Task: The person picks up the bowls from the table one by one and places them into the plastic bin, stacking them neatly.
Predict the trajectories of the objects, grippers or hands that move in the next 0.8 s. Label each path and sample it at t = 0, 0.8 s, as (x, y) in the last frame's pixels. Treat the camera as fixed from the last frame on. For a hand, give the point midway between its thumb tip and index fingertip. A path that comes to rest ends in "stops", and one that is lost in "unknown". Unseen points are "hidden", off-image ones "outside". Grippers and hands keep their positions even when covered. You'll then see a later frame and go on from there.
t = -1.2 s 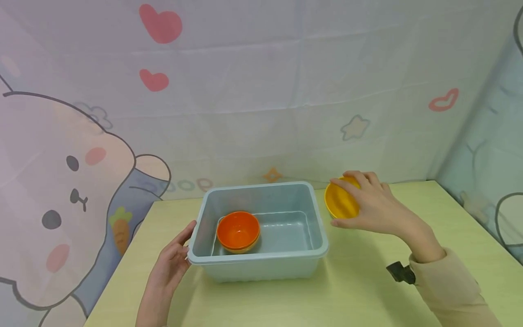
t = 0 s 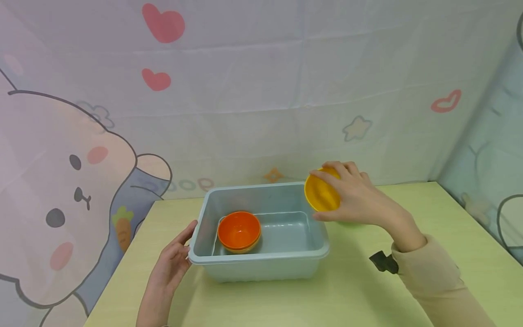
yellow plastic bowl: (324, 190) (306, 188)
right hand: (308, 193) (292, 193)

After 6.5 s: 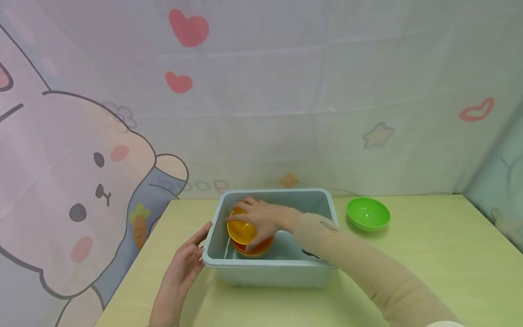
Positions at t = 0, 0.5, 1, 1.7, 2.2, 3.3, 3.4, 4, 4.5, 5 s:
right hand: (235, 231) (236, 233) (237, 234) (237, 235) (238, 236) (241, 233) (241, 232) (249, 226) (253, 220) (256, 216)

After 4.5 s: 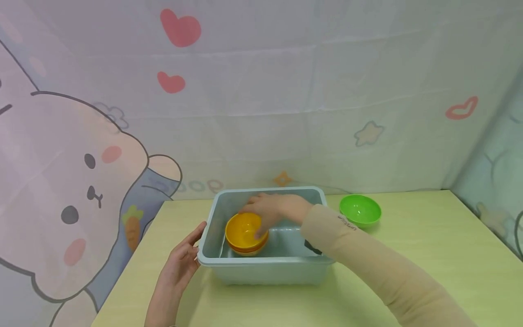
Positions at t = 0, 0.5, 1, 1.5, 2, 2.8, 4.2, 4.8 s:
right hand: (246, 221) (249, 217) (256, 211) (266, 205) (275, 200) (285, 194) (309, 186) (318, 187)

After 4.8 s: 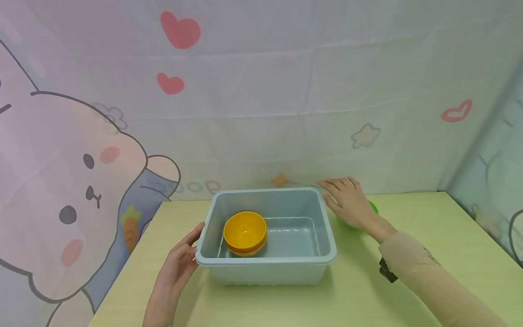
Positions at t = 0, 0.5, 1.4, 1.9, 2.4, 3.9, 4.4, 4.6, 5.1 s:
right hand: (316, 188) (321, 191) (328, 197) (331, 198) (333, 202) stops

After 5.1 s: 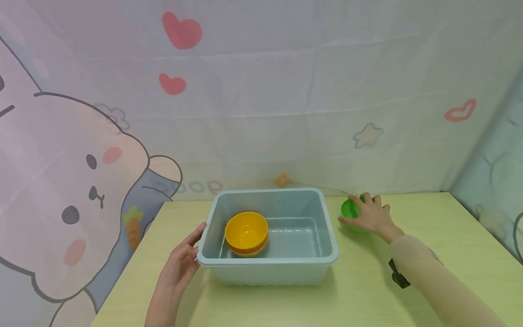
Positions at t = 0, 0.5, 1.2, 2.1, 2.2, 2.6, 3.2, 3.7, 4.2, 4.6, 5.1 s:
green plastic bowl: (360, 214) (360, 215) (358, 210) (354, 205) (354, 204) (353, 201) (352, 198) (345, 195) (338, 193) (331, 193) (321, 192)
right hand: (337, 204) (337, 205) (336, 201) (332, 198) (332, 197) (331, 194) (330, 192) (324, 188) (318, 188) (312, 189) (303, 190)

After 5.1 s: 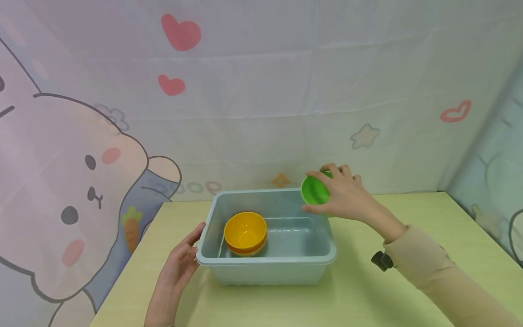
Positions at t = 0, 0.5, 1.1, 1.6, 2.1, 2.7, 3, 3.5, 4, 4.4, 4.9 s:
green plastic bowl: (319, 192) (309, 191) (293, 190) (287, 193) (279, 193) (269, 192) (263, 193) (257, 196) (246, 202) (244, 207) (243, 212)
right hand: (301, 189) (291, 189) (277, 191) (271, 196) (265, 196) (255, 195) (250, 198) (245, 201) (235, 208) (233, 212) (233, 217)

